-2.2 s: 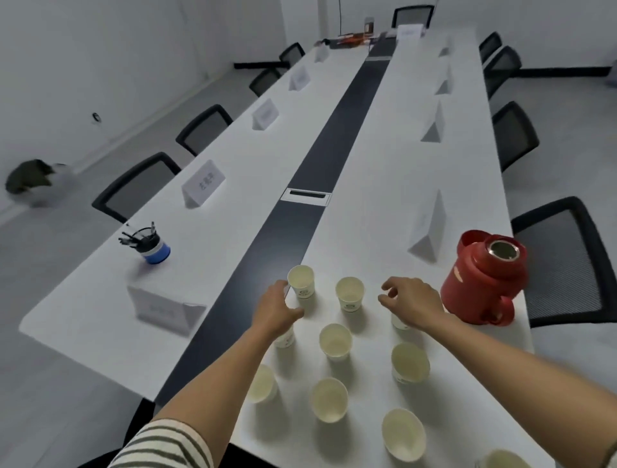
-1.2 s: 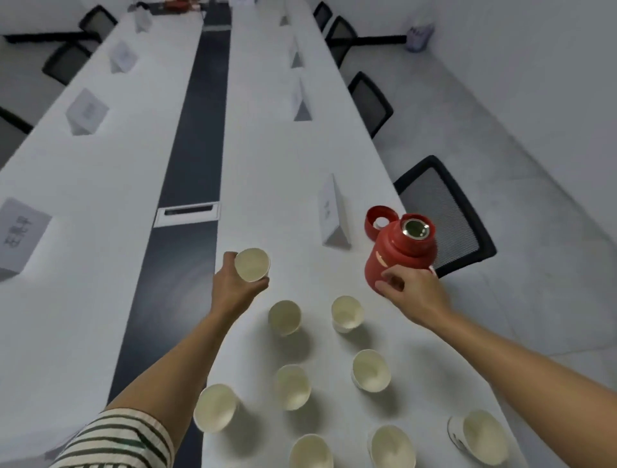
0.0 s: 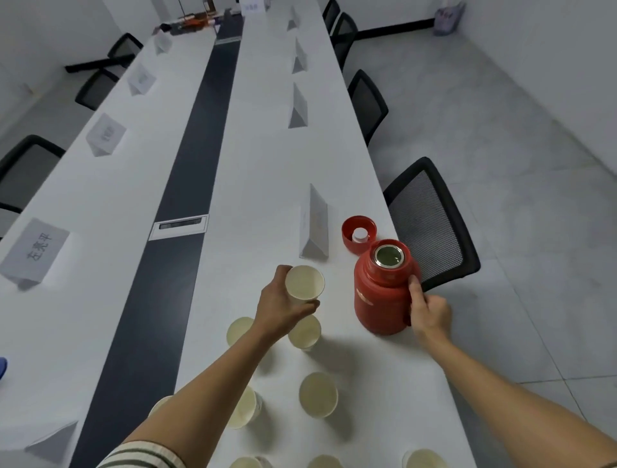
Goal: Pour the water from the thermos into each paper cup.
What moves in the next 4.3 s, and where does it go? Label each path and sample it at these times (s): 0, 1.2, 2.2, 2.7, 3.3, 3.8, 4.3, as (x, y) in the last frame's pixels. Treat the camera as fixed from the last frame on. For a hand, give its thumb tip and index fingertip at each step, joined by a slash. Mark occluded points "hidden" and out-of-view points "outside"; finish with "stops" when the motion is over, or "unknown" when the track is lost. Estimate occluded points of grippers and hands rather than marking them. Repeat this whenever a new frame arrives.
red thermos: (386, 288) (398, 303) (400, 295) stops
white paper cup: (305, 285) (320, 286) (315, 289) stops
left hand: (320, 304)/(299, 276) (332, 308)/(318, 268) (327, 310)/(312, 272) (324, 311)/(309, 272) (325, 312)/(311, 272) stops
right hand: (413, 278)/(414, 316) (390, 273)/(435, 301) (378, 264)/(424, 289) (374, 265)/(421, 288) (372, 266)/(423, 286) (370, 267)/(419, 286) (371, 266)/(424, 285)

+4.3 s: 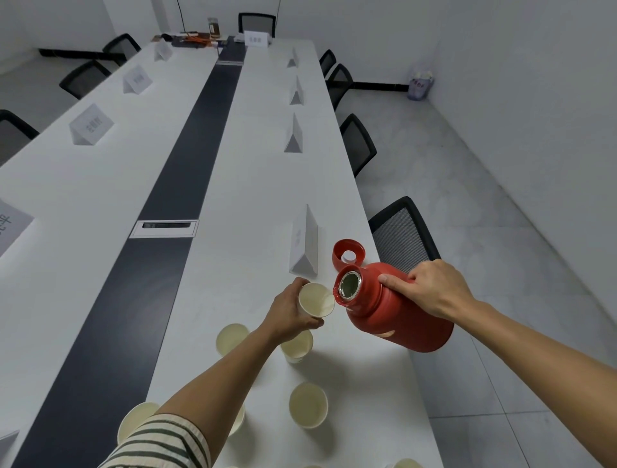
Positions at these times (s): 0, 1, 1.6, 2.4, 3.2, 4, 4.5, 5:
red thermos: (395, 308) (396, 307) (396, 308) (350, 305) (348, 318) (350, 318) (352, 316) (372, 321)
white paper cup: (316, 301) (317, 303) (318, 303) (238, 277) (187, 346) stops
white paper cup: (231, 338) (231, 338) (231, 338) (231, 338) (231, 338) (249, 339) (265, 304) (297, 296)
left hand: (323, 322)/(312, 286) (324, 325)/(313, 288) (326, 325)/(315, 288) (254, 291)/(233, 271) (206, 355)/(180, 341) (255, 355)/(247, 314) (282, 311)/(255, 294) (308, 317)/(293, 282)
right hand: (382, 277)/(421, 300) (381, 277)/(422, 299) (381, 277)/(421, 299) (380, 283)/(376, 314) (385, 307)/(376, 344) (387, 314)/(370, 343) (385, 305)/(382, 338) (392, 291)/(409, 332)

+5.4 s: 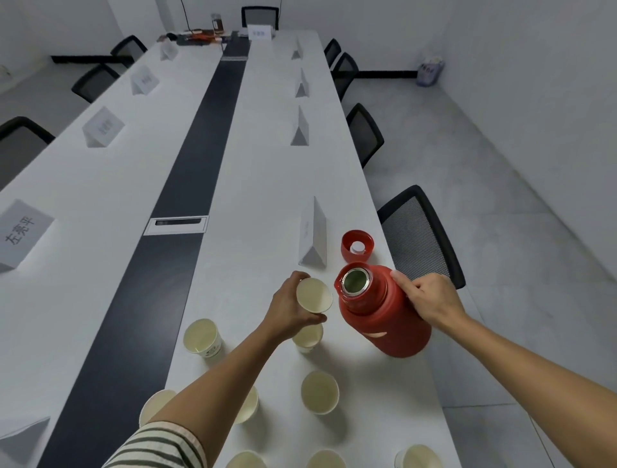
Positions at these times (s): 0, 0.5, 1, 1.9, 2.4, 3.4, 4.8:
right hand: (393, 271)/(422, 307) (373, 266)/(410, 296) (370, 263)/(406, 289) (370, 259)/(411, 284) stops

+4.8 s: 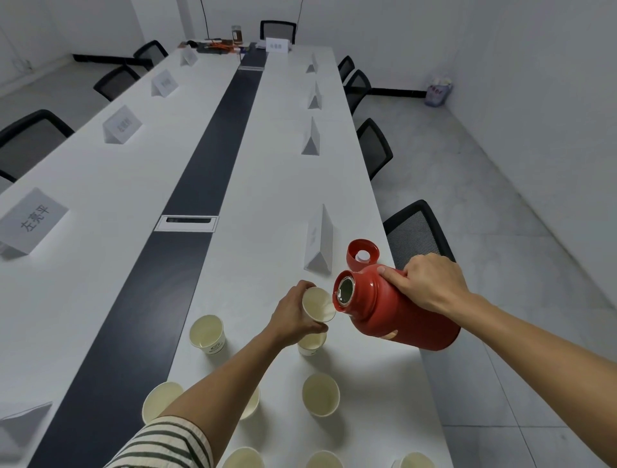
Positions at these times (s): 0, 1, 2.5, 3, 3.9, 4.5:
red thermos: (397, 308) (369, 309) (381, 316) (400, 317) (411, 310) (414, 308)
white paper cup: (319, 305) (264, 323) (271, 329) stops
white paper cup: (311, 344) (311, 344) (325, 306) (334, 311) stops
left hand: (330, 327)/(317, 287) (276, 337)/(259, 314) (342, 320)/(325, 291) (343, 333)/(332, 291) stops
right hand: (378, 266)/(417, 291) (400, 287)/(398, 322) (415, 303)/(415, 328) (421, 282)/(436, 312) (414, 270)/(436, 298) (415, 265)/(435, 292)

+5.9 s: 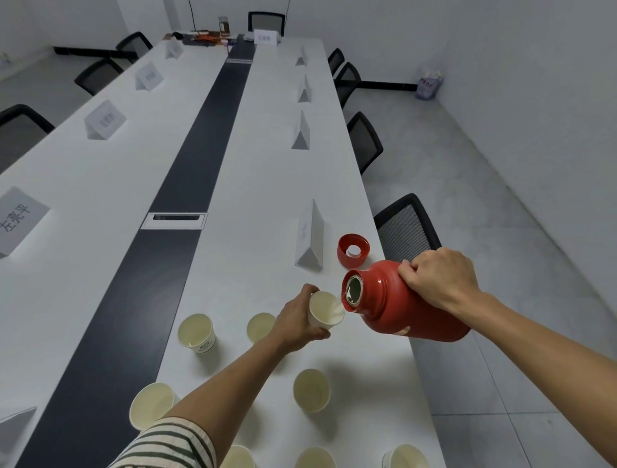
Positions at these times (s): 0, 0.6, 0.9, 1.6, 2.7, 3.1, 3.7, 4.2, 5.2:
red thermos: (405, 301) (404, 300) (404, 300) (403, 300) (389, 311) (391, 319) (387, 338) (382, 346) (382, 346)
white paper cup: (326, 310) (325, 310) (326, 310) (326, 310) (333, 317) (330, 322) stops
white paper cup: (153, 405) (153, 405) (153, 405) (153, 405) (153, 405) (153, 405) (153, 405) (153, 405) (171, 373)
left hand: (331, 333)/(320, 294) (330, 334)/(319, 293) (330, 335)/(320, 293) (331, 334)/(320, 293) (343, 337)/(329, 305) (336, 342)/(324, 310) (313, 345)/(306, 325) (226, 388)/(220, 366) (184, 393)/(160, 368)
right hand: (403, 257)/(424, 282) (401, 256)/(423, 282) (402, 256)/(421, 280) (400, 255)/(421, 282) (423, 301)/(427, 322) (424, 312)/(421, 334) (424, 341)/(410, 367) (392, 387)/(419, 366) (337, 378)/(342, 365)

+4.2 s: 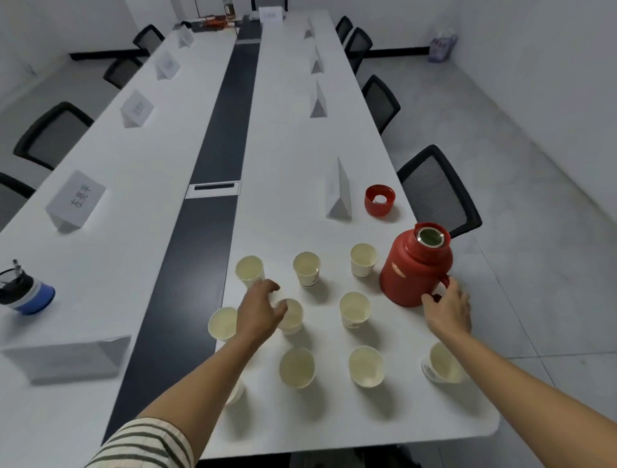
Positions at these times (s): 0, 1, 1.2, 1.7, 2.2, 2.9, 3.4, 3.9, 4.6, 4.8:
red thermos: (416, 265) (416, 265) (416, 265) (423, 265) (431, 272) (462, 265) (459, 271) (456, 266) stops
white paper cup: (224, 324) (239, 293) (275, 270) (361, 270) (364, 285) (385, 263) (376, 272) (373, 275) stops
left hand: (285, 301)/(278, 286) (252, 306)/(230, 288) (289, 286)/(267, 264) (378, 286)/(353, 264) (382, 301)/(356, 274) (399, 283)/(376, 248) (390, 292)/(368, 256) (387, 295)/(366, 261) (383, 299)/(364, 267) (386, 301)/(364, 268)
right hand: (427, 296)/(450, 279) (378, 290)/(381, 281) (409, 278)/(409, 284) (449, 264)/(439, 292) (459, 253)/(465, 290) (459, 225)/(493, 255) (437, 238)/(472, 257) (427, 237)/(468, 247) stops

